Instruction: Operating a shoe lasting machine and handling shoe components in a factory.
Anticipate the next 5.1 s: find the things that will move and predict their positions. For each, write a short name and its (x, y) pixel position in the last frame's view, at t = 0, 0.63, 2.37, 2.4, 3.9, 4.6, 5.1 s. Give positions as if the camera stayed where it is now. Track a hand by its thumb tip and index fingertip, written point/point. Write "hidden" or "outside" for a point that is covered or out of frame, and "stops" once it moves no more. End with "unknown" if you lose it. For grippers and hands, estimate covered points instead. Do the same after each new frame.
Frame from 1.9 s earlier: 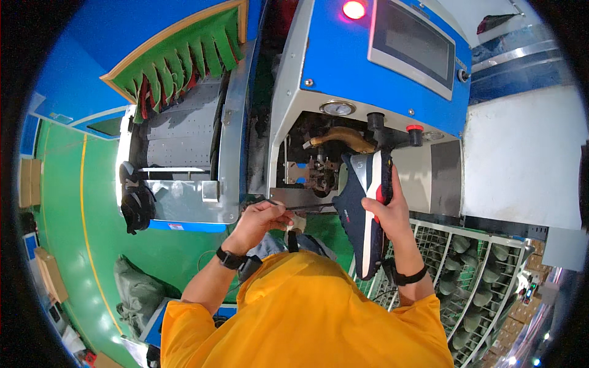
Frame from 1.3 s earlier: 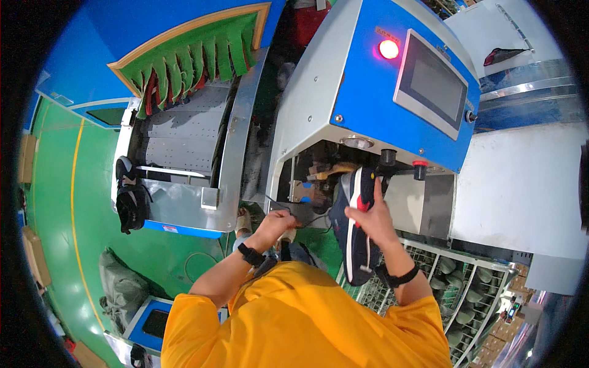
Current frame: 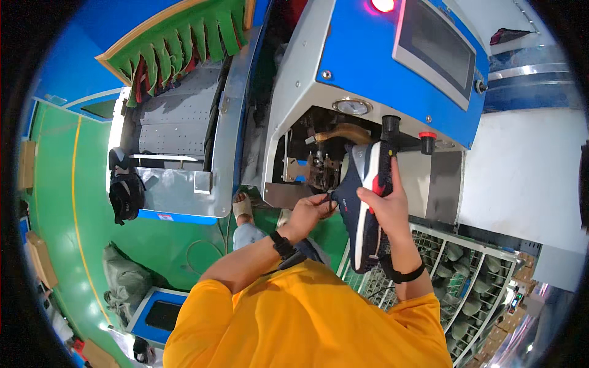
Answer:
navy sneaker with white sole: (365, 204) (352, 190) (314, 265) (317, 267) (163, 187) stops
navy sneaker with white sole: hidden hidden hidden hidden hidden (152, 122) (336, 245)
green shoe last: hidden hidden hidden hidden hidden (172, 57) (291, 216)
left hand: (333, 205)/(336, 205) (289, 198)/(293, 203) (306, 257)/(288, 260) (313, 259)/(294, 264) (154, 110)/(138, 100) (128, 175)/(147, 162) (226, 223)/(259, 206)
right hand: (362, 191)/(392, 160) (338, 174)/(372, 141) (414, 308)/(415, 300) (417, 306)/(421, 298) (333, 95)/(368, 74) (289, 155)/(324, 116) (362, 218)/(320, 216)

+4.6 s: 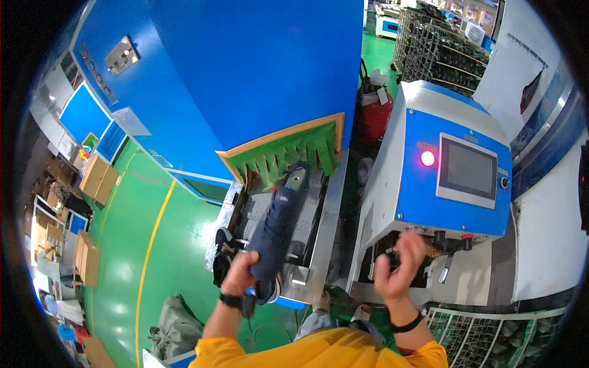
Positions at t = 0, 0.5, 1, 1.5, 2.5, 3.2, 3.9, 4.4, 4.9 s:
navy sneaker with white sole: (279, 224) (403, 319) (422, 341) (422, 330) (421, 325) (417, 289) (422, 289) (411, 331) (375, 350)
green shoe last: (295, 179) (376, 298) (405, 319) (407, 300) (406, 298) hidden hidden (416, 280) (408, 299)
left hand: (256, 255)/(269, 250) (333, 299)/(355, 292) (389, 310)/(389, 311) (372, 320)/(371, 321) (389, 340)/(396, 341) (368, 304)/(375, 308) (366, 303)/(369, 302) (386, 316)/(388, 330) (380, 345)/(376, 346)
right hand: (381, 260)/(401, 238) (422, 299)/(395, 300) (422, 311)/(403, 308) (434, 319)/(421, 310) (432, 311)/(437, 295) (410, 279)/(435, 248) (415, 282)/(447, 260) (395, 350)/(426, 333) (404, 316)/(407, 304)

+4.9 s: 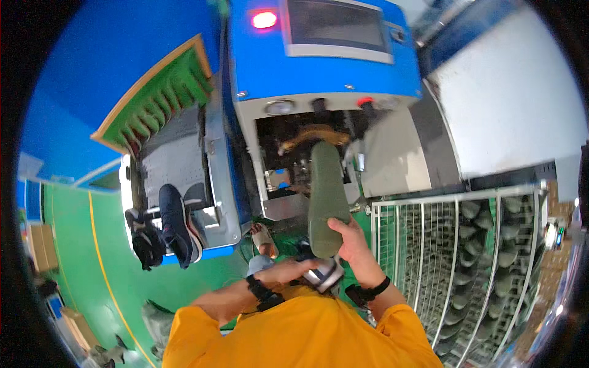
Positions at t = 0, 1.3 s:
navy sneaker with white sole: (319, 269) (247, 265)
left hand: (319, 262)/(320, 264) (219, 292)/(219, 284)
right hand: (331, 221)/(331, 205) (416, 241)/(415, 244)

